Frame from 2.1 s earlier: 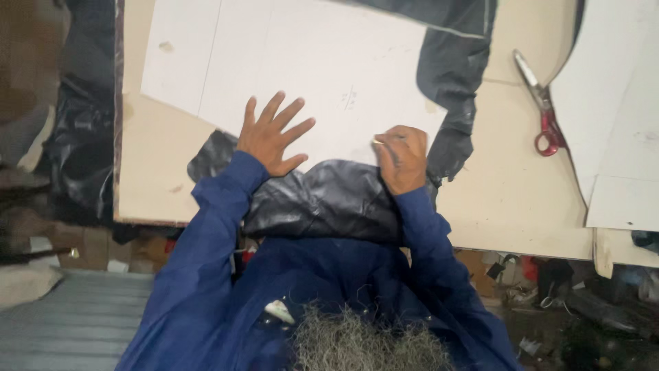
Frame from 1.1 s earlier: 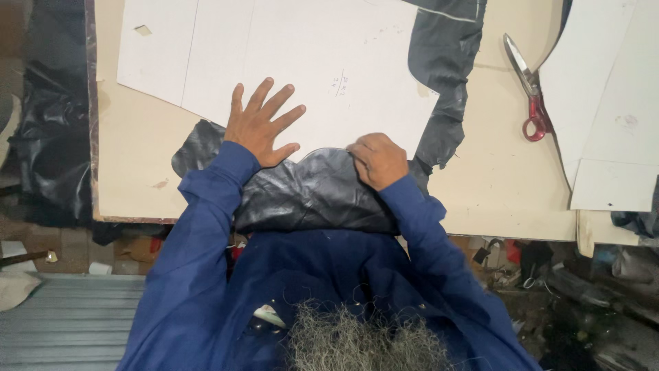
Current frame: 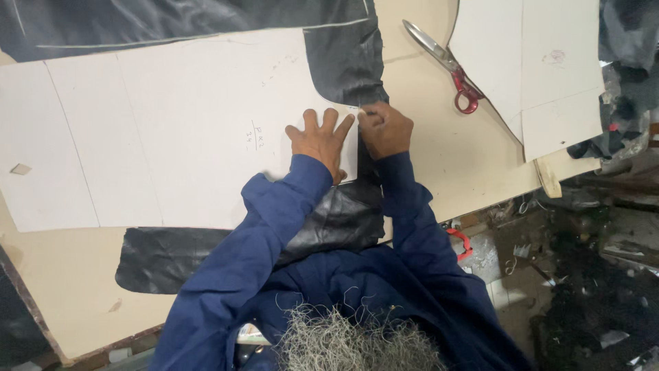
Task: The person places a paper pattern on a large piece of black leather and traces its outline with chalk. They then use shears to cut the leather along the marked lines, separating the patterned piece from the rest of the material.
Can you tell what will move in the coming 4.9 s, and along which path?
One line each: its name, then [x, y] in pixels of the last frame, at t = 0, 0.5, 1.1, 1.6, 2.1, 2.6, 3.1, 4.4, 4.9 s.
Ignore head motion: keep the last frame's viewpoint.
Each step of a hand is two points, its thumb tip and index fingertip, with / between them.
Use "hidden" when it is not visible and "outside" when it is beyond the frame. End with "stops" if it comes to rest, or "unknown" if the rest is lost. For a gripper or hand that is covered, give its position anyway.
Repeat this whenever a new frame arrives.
wide white paper pattern with curved cutouts: [180, 139] [179, 136] [185, 135] [194, 133] [199, 138] [199, 139] [200, 140] [204, 134] [205, 132]
small pale tailor's chalk: [360, 111] [359, 111] [340, 37] [371, 100] [369, 81] [368, 57] [364, 36] [369, 26] [382, 28]
left hand: [341, 177]/[349, 115] [319, 130]/[327, 112] [304, 140]/[301, 61] [323, 132]/[350, 110] [324, 136]/[358, 113] [319, 140]/[358, 113] [316, 141]/[357, 112] [321, 121]/[334, 96] [319, 124]/[336, 97]
right hand: [362, 118]/[365, 113] [361, 116]/[364, 107] [344, 38]/[345, 28] [373, 103]/[377, 97] [371, 81]/[374, 76] [368, 59]/[372, 53] [366, 37]/[369, 32] [379, 26]/[373, 18] [387, 27]/[382, 19]

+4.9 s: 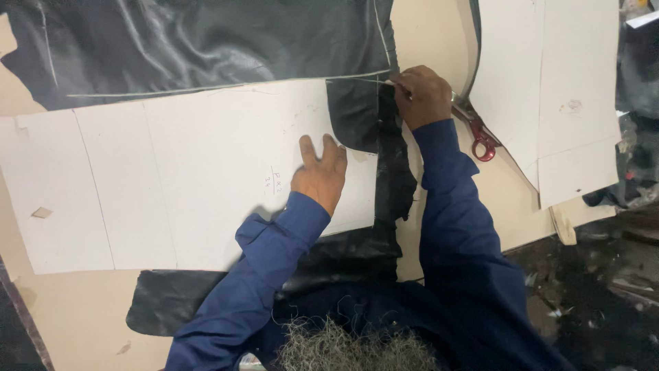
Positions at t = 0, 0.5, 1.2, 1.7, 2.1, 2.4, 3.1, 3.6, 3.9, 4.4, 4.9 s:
wide white paper pattern with curved cutouts: [201, 177] [200, 173] [214, 201] [240, 236] [267, 261] [256, 277] [121, 317] [68, 288] [38, 275] [52, 238] [75, 236]
small pale tailor's chalk: [389, 82] [356, 75] [446, 154] [404, 189] [398, 190] [393, 191] [199, 286] [174, 272] [163, 179] [118, 87] [126, 55]
left hand: [319, 171]/[338, 145] [318, 171]/[339, 142] [293, 213]/[292, 187] [277, 246]/[261, 225] [281, 248]/[270, 230] [277, 248]/[267, 230] [129, 285]/[101, 270] [142, 268]/[98, 246] [132, 269]/[87, 246] [129, 269]/[89, 244] [133, 273]/[92, 247]
right hand: [395, 82]/[390, 74] [366, 76]/[361, 70] [451, 153]/[445, 143] [410, 187]/[396, 175] [397, 188]/[401, 179] [393, 191]/[401, 180] [201, 289]/[202, 282] [175, 275]/[182, 273] [167, 177]/[166, 175] [117, 85]/[116, 81] [131, 61]/[135, 38]

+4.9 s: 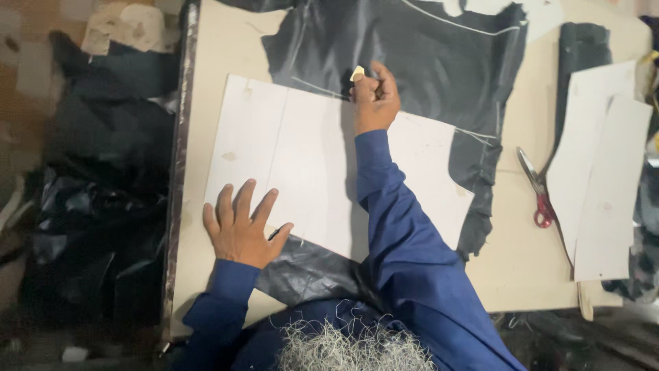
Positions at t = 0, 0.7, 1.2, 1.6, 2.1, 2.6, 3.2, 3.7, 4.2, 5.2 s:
wide white paper pattern with curved cutouts: [335, 170] [347, 157] [339, 165] [364, 147] [495, 180] [481, 180] [514, 201] stops
long narrow white paper pattern with purple mark: [610, 188] [610, 188] [610, 188] [579, 170] [569, 171] [611, 220] [348, 151] [223, 155] [227, 149] [239, 148]
left hand: [287, 224]/[273, 192] [298, 210]/[283, 183] [345, 248]/[359, 190] [365, 207]/[372, 180] [471, 221]/[488, 205] [518, 237]/[499, 189] [304, 227]/[299, 171] [176, 215]/[146, 150] [181, 213]/[150, 148] [192, 201]/[166, 135]
right hand: [361, 78]/[370, 66] [445, 204]/[452, 197] [539, 249]/[581, 244] [542, 265]/[562, 256] [522, 256]/[552, 244] [607, 288]/[629, 289] [425, 330]/[431, 315] [274, 298]/[281, 274] [269, 291]/[282, 264] [267, 293]/[282, 267]

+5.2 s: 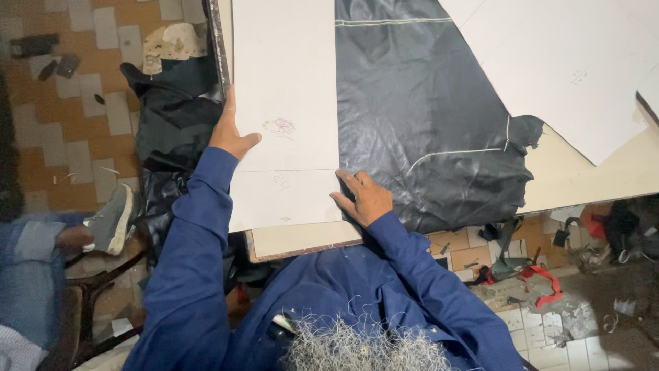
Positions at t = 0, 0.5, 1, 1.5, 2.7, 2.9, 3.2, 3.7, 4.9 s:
long narrow white paper pattern with purple mark: [283, 93] [286, 90] [284, 86] [291, 83] [260, 98] [255, 93] [251, 85] [255, 77] [316, 131]
small pale tailor's chalk: hidden hidden hidden hidden [339, 81] [328, 54] [327, 49] [331, 50] [415, 231]
left hand: [258, 138]/[228, 85] [258, 134]/[227, 84] [295, 130]/[279, 77] [314, 145]/[305, 91] [303, 137]/[306, 87] [302, 146]/[310, 72] [305, 148]/[313, 74] [307, 146]/[316, 75] [284, 200]/[220, 169]
right hand: [334, 196]/[340, 172] [335, 195]/[342, 170] [333, 193]/[339, 168] [334, 194]/[339, 168] [340, 81]/[341, 79] [329, 55]/[332, 49] [326, 50]/[327, 48] [331, 49]/[332, 46] [422, 221]/[420, 220]

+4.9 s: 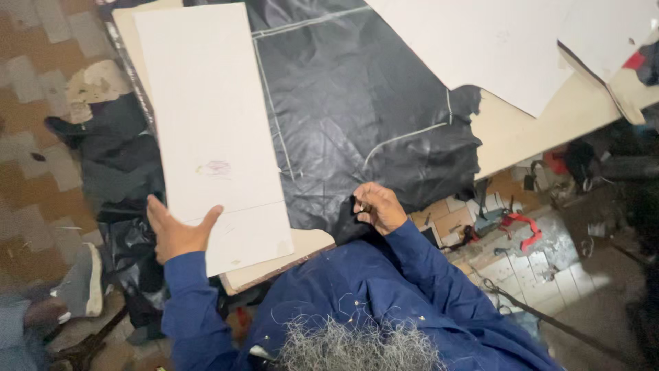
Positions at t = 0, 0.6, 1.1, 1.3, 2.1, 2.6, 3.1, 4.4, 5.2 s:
wide white paper pattern with curved cutouts: [484, 31] [484, 31] outside outside [265, 113] [266, 115] [274, 112] [269, 115] [282, 112]
long narrow white paper pattern with purple mark: [206, 134] [193, 208] [271, 33] [356, 13] outside stops
left hand: [222, 210]/[148, 198] [192, 247]/[182, 237] [304, 108]/[294, 104] [375, 71]/[362, 69] [249, 178]/[221, 176] [244, 180]/[221, 176] [247, 176]/[229, 183] [241, 182]/[216, 187] [252, 173]/[204, 186]
right hand: [362, 193]/[361, 193] [535, 108]/[529, 109] [654, 52]/[645, 42] outside [393, 91]/[397, 68] [397, 111]/[402, 77] [402, 117]/[407, 76] [399, 118]/[400, 76] [405, 112]/[408, 70]

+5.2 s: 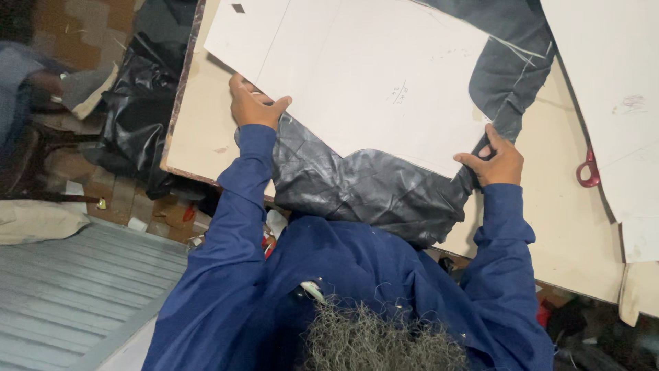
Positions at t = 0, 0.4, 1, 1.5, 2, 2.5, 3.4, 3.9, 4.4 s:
wide white paper pattern with curved cutouts: [355, 70] [343, 70] [343, 75] [346, 78] [355, 63] [429, 68] outside stops
large black leather hide with chalk lines: [484, 21] [484, 21] [484, 21] [484, 21] [484, 21] [484, 21] [408, 76] [412, 85] [414, 76]
small pale tailor's chalk: hidden hidden [284, 114] [293, 123] hidden hidden [568, 190] [562, 206] [557, 221]
left hand: [290, 100]/[243, 77] [288, 100]/[268, 76] [291, 104]/[280, 90] [297, 106]/[286, 91] [291, 103]/[280, 84] [300, 103]/[284, 83] [283, 149]/[260, 136] [291, 74]/[263, 61] [315, 113]/[308, 107]
right hand: [456, 159]/[492, 126] [457, 140]/[490, 109] [297, 118]/[296, 109] [306, 127]/[306, 122] [489, 165]/[480, 166] [544, 157]/[529, 163] [534, 194]/[551, 192] [555, 115]/[571, 107] [447, 181]/[447, 173]

